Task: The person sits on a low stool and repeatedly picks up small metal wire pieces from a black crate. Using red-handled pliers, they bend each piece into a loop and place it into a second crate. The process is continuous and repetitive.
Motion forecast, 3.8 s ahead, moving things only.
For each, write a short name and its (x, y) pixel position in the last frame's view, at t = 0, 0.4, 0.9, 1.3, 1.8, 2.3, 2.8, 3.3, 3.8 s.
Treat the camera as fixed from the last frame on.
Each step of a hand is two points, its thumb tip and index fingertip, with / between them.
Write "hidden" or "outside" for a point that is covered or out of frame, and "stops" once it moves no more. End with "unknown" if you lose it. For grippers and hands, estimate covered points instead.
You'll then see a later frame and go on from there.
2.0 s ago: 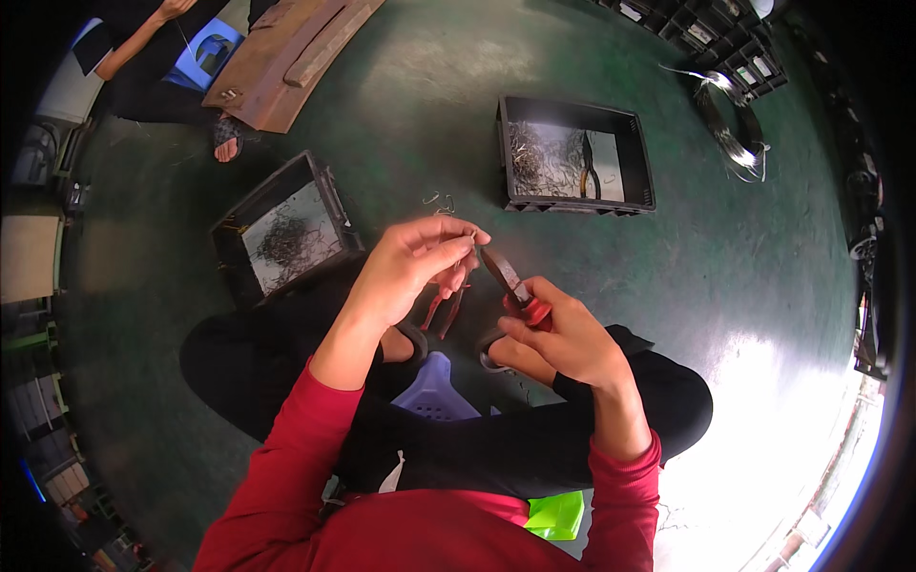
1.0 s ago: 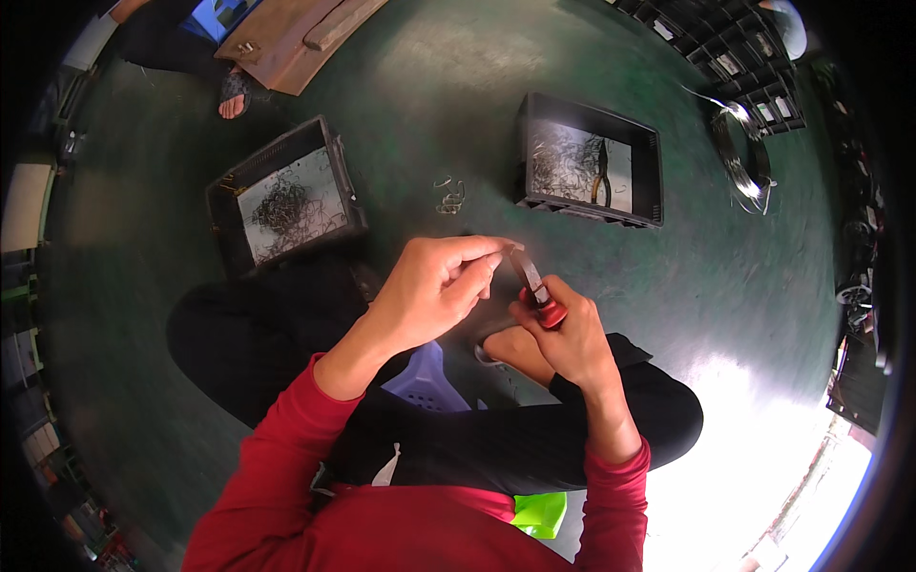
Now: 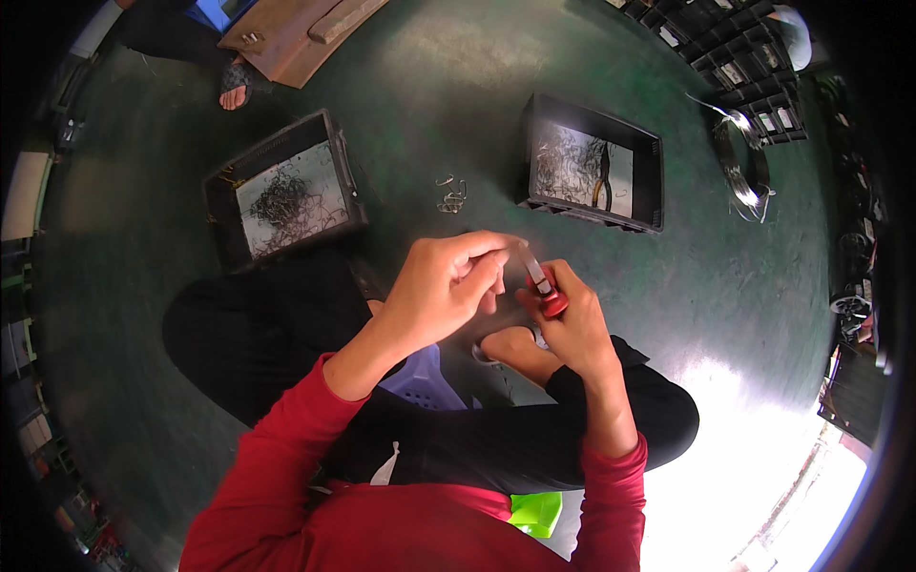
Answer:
red-handled cutting pliers: (545, 290) (520, 306) (520, 306) (533, 287) (526, 286) (523, 292) (516, 296) (523, 302) (523, 308)
small bent wire hook: (512, 246) (473, 212) (500, 231) (497, 233) (489, 226) (493, 235) (486, 239) (494, 244) (500, 245)
left hand: (496, 259)/(514, 250) (477, 216)/(485, 214) (487, 232)/(505, 218) (479, 229)/(491, 240) (484, 235)/(486, 234) (482, 250)/(474, 273) (478, 249)/(456, 269) (484, 254)/(482, 273) (484, 245)/(506, 239)
right hand: (523, 294)/(539, 279) (499, 320)/(491, 315) (495, 322)/(487, 320) (526, 293)/(542, 283) (507, 295)/(523, 282) (503, 302)/(517, 295) (493, 310)/(513, 294) (498, 307)/(515, 312) (499, 315)/(506, 324)

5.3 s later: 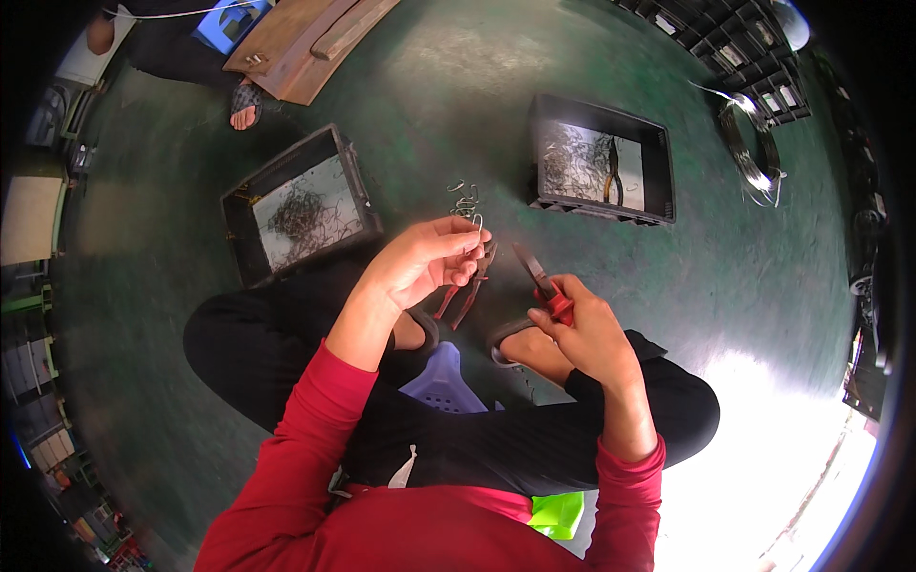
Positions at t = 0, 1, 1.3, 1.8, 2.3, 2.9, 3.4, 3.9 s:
red-handled cutting pliers: (550, 293) (497, 301) (491, 301) (588, 266) (584, 271) (572, 271) (565, 267) (563, 269)
red-and-black-handled pliers: (469, 282) (469, 282) (469, 282) (469, 282) (489, 277) (679, 321) (750, 357) (798, 359)
small bent wire hook: (478, 230) (470, 225) (471, 224) (608, 189) (594, 197) (583, 200) (572, 196) (573, 192)
left hand: (471, 234)/(481, 236) (470, 221)/(470, 216) (474, 222)/(473, 217) (470, 255)/(456, 235) (456, 297)/(449, 276) (491, 289)/(493, 244) (498, 296)/(503, 248) (502, 291)/(510, 239)
right hand: (536, 314)/(549, 288) (473, 311)/(470, 310) (466, 307)/(471, 314) (574, 245)/(562, 260) (572, 252)/(556, 270) (559, 248)/(544, 273) (545, 249)/(536, 276) (541, 253)/(535, 288)

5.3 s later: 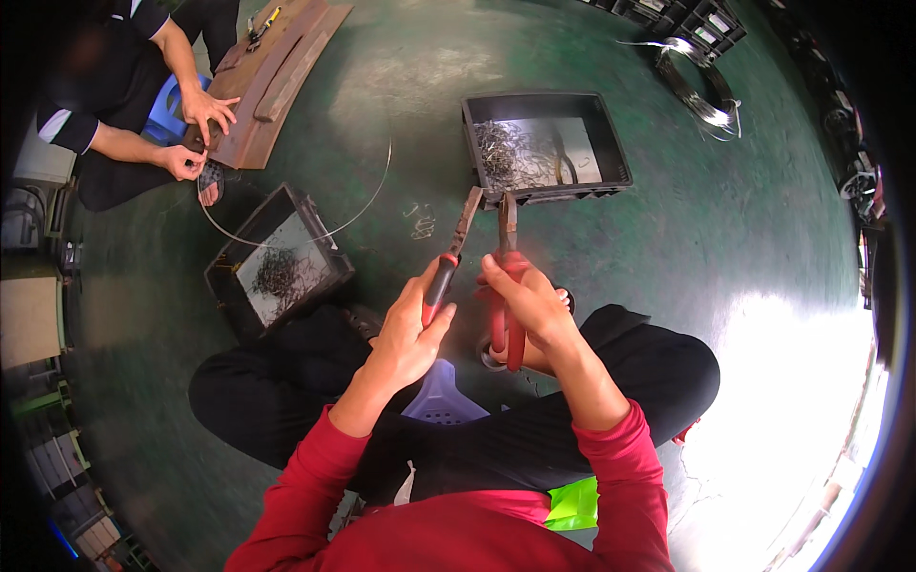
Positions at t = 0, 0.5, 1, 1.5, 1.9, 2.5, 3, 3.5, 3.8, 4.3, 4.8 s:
red-and-black-handled pliers: (445, 269) (443, 265) (445, 258) (448, 260) (453, 259) (416, 255) (425, 261) (429, 263) (433, 264) (437, 263) (440, 263)
small bent wire hook: (494, 193) (493, 188) (493, 185) (494, 177) (496, 177) (471, 180) (481, 187) (481, 191) (479, 194) (483, 194) (487, 193)
left hand: (449, 311)/(441, 264) (447, 308)/(438, 257) (457, 299)/(444, 253) (457, 302)/(447, 257) (461, 304)/(447, 250) (423, 298)/(413, 246) (428, 304)/(423, 251) (428, 303)/(419, 249) (425, 302)/(414, 249) (426, 304)/(417, 247) (434, 302)/(425, 248)
right hand: (486, 258)/(483, 272) (485, 251)/(491, 275) (482, 248)/(487, 274) (476, 244)/(489, 265) (479, 244)/(487, 267) (475, 264)/(477, 268) (480, 251)/(475, 258) (482, 255)/(499, 269) (479, 256)/(512, 259) (482, 253)/(516, 254) (487, 253)/(521, 251)

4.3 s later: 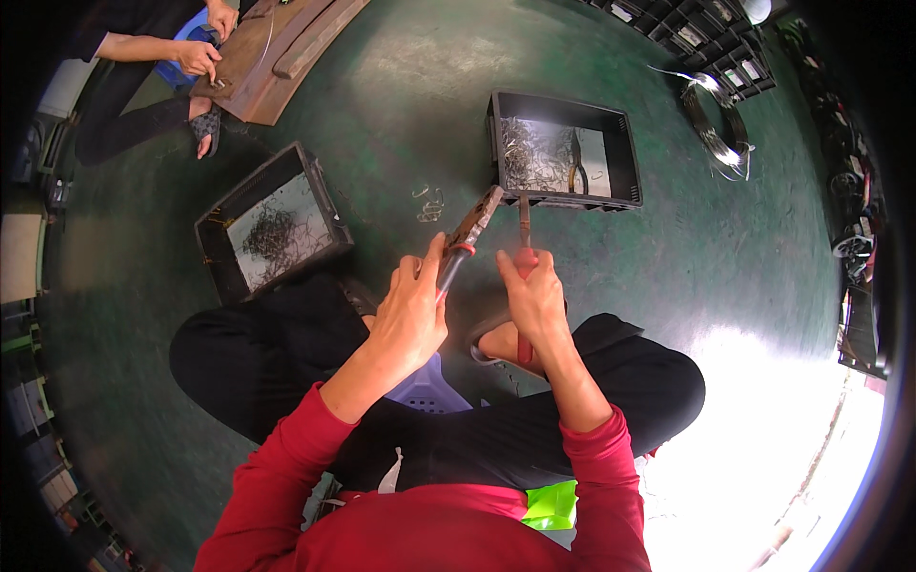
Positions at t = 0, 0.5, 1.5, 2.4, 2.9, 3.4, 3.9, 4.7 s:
red-handled cutting pliers: (525, 265) (529, 264) (510, 286) (516, 279) (575, 276) (570, 276) (550, 275) (532, 287)
red-and-black-handled pliers: (455, 256) (456, 256) (445, 297) stops
small bent wire hook: (511, 194) (513, 195) (492, 201) (476, 180) (523, 172) hidden hidden hidden
small bent wire hook: hidden hidden hidden hidden hidden hidden (425, 189) (446, 227)
left hand: (436, 296)/(438, 236) (443, 295)/(443, 238) (478, 202)/(489, 187) (469, 169)/(470, 169) (525, 158)/(519, 160) (413, 180)/(412, 178) (424, 191)/(420, 188) (432, 217)/(443, 221)
right hand: (500, 253)/(529, 259) (503, 254)/(532, 257) (520, 262)/(471, 296) (509, 307)/(485, 265) (555, 302)/(545, 253) (551, 292)/(546, 253) (531, 292)/(529, 255) (511, 311)/(506, 271)

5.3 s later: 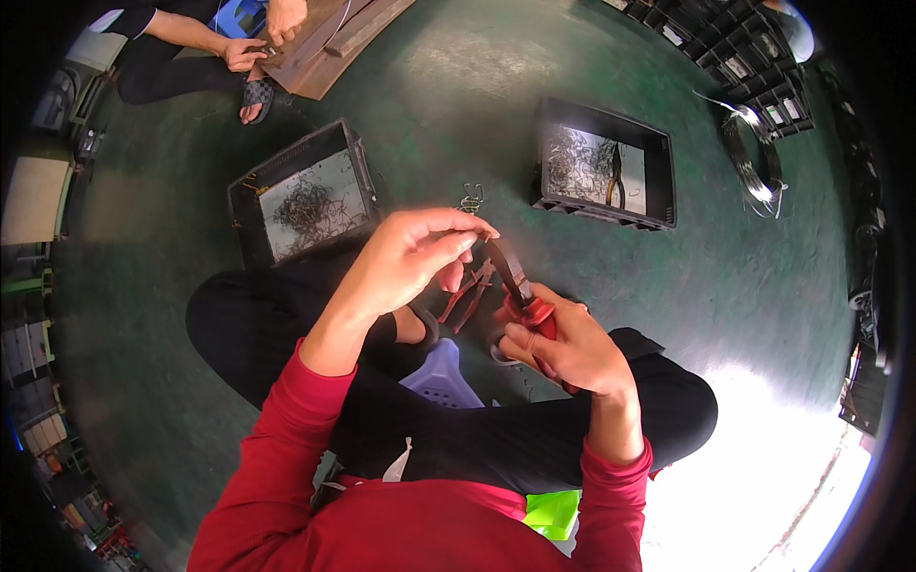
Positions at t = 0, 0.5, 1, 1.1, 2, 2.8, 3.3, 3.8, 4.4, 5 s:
red-handled cutting pliers: (525, 305) (529, 310) (536, 306) (535, 305) (544, 304) (541, 298) (546, 296) (526, 298) (523, 293) (523, 289)
small bent wire hook: (482, 237) (483, 244) (484, 250) (482, 249) (495, 260) (497, 257) (488, 258) (465, 207) (483, 220) (485, 223)
left hand: (471, 239)/(490, 238) (474, 246)/(494, 247) (476, 251)/(497, 252) (472, 254)/(496, 254) (476, 261)/(488, 268) (479, 267)/(494, 273) (477, 266)/(485, 269) (458, 210)/(466, 206) (463, 212)/(476, 201) (475, 235)/(479, 235)
right hand: (513, 325)/(507, 309) (510, 331)/(511, 308) (512, 323)/(514, 311) (511, 323)/(512, 306) (516, 318)/(527, 308) (515, 293)/(532, 287) (525, 310)/(533, 298) (505, 316)/(492, 307) (498, 305)/(496, 314) (503, 305)/(513, 296)

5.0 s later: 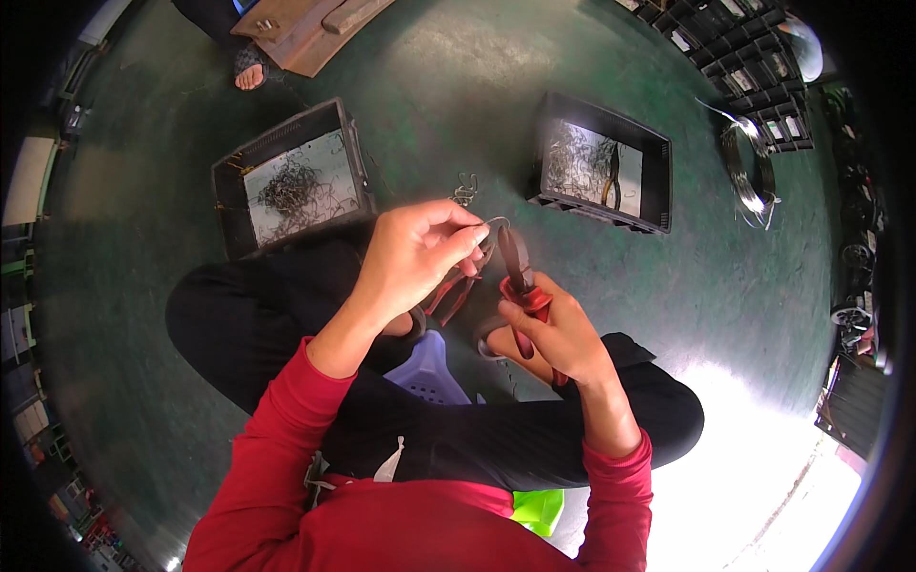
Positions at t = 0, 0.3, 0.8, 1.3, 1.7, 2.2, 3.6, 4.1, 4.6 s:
red-handled cutting pliers: (524, 290) (529, 292) (536, 289) (542, 273) (545, 269) (536, 295) (546, 294) (551, 288) (585, 292)
small bent wire hook: (492, 222) (493, 224) (493, 232) (490, 236) (492, 234) (492, 238) (505, 252) (497, 242) (500, 230)
left hand: (482, 234)/(485, 233) (481, 237)/(485, 238) (481, 240)/(487, 248) (479, 241)/(485, 258) (480, 239)/(487, 254) (482, 235)/(510, 236) (494, 261)/(522, 252) (489, 254)/(508, 244) (498, 235)/(498, 241)
right hand: (503, 306)/(512, 297) (504, 303)/(521, 303) (525, 302)/(538, 288) (549, 290)/(552, 263) (556, 289)/(560, 256) (518, 319)/(525, 301) (516, 297)/(537, 290) (535, 298)/(549, 273) (573, 304)/(590, 279)

